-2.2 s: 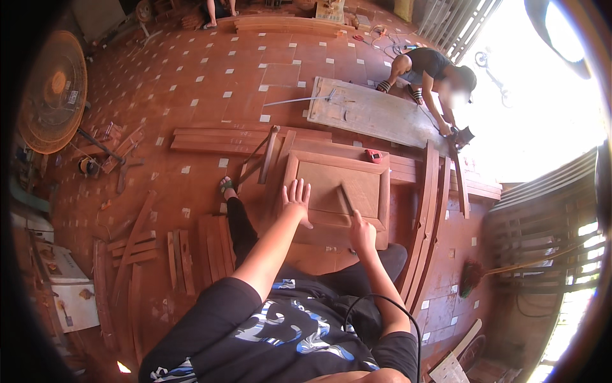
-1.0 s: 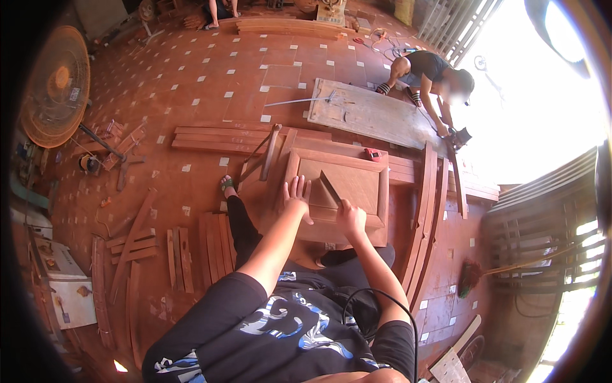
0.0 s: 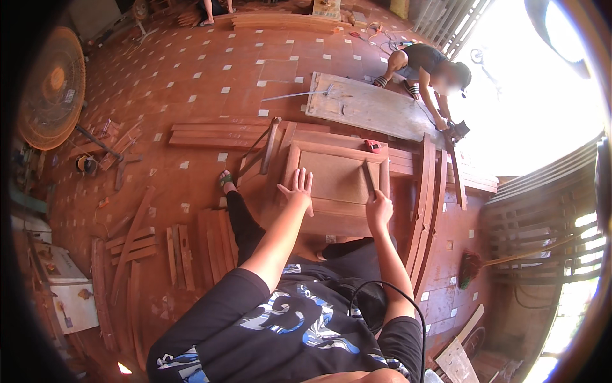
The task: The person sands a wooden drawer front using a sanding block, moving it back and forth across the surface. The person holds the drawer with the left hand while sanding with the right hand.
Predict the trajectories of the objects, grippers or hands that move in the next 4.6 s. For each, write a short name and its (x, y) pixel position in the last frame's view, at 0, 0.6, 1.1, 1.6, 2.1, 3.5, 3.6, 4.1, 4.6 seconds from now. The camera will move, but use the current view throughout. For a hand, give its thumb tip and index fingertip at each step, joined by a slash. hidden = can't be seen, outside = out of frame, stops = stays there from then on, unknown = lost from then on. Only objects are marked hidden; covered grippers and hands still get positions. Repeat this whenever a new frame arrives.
flat rectangular metal scraper blade: (369, 180) (343, 183) (369, 182) (346, 185) (338, 184) (367, 179) (378, 180) (322, 189) (333, 198)
right hand: (373, 192)/(374, 192) (347, 196)/(345, 204) (365, 200)/(367, 206) (358, 196)/(361, 203) (342, 205)/(345, 208) (371, 193)/(372, 197) (379, 195)/(379, 199) (344, 199)/(345, 199) (350, 212)/(347, 205)

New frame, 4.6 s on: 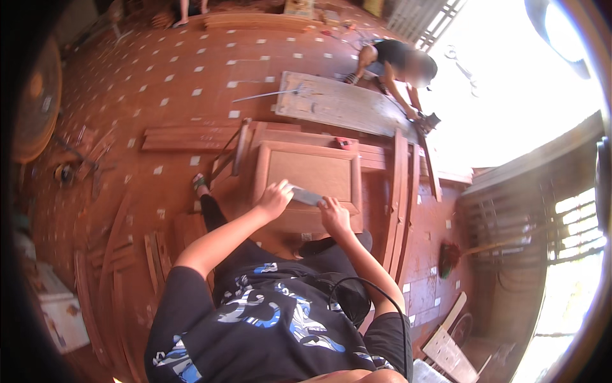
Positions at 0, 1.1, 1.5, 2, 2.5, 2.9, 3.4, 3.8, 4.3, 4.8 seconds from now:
flat rectangular metal scraper blade: (306, 196) (303, 175) (303, 193) (300, 201) (301, 198) (305, 198) (301, 191) (309, 194) (345, 186) (319, 182)
left hand: (288, 197)/(288, 194) (296, 185)/(295, 183) (294, 201)/(292, 198) (292, 208)/(290, 206) (292, 207)/(292, 201) (292, 208)/(292, 203) (300, 198)/(286, 171) (302, 197)/(288, 171) (295, 216)/(293, 175) (292, 217)/(292, 175)
right hand: (323, 209)/(320, 203) (316, 186)/(315, 171) (315, 203)/(312, 189) (313, 208)/(310, 199) (313, 209)/(310, 195) (311, 210)/(311, 196) (307, 198)/(311, 184) (313, 204)/(322, 192) (351, 180)/(357, 185) (323, 187)/(325, 183)

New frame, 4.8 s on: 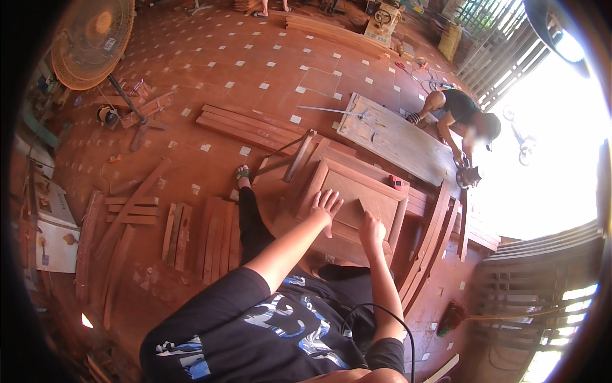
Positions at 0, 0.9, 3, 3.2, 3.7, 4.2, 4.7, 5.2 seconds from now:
flat rectangular metal scraper blade: (364, 214) (346, 213) (391, 215) (382, 212) (344, 191) (362, 201) (379, 209) (340, 189)
right hand: (367, 219)/(369, 216) (350, 226)/(350, 220) (384, 214)/(385, 215) (370, 209)/(374, 209) (340, 199)/(345, 194) (367, 209)/(370, 203) (372, 215)/(374, 214) (335, 201)/(339, 202)

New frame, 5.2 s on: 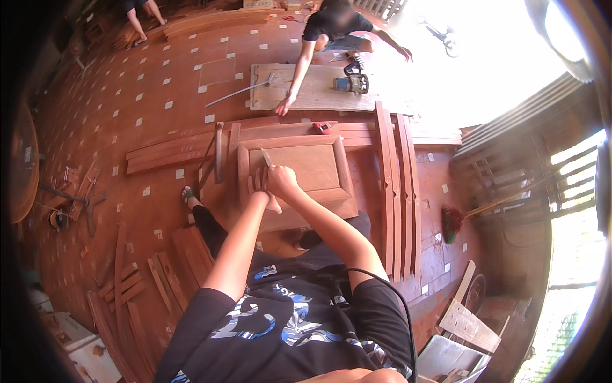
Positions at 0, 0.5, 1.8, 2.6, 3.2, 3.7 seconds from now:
flat rectangular metal scraper blade: (269, 163) (328, 146) (316, 151) (299, 156) (292, 163) (294, 167)
right hand: (269, 176)/(274, 175) (326, 155)/(328, 153) (315, 162)/(317, 157) (304, 160)/(304, 159) (294, 178)/(297, 175) (301, 174)/(302, 173)

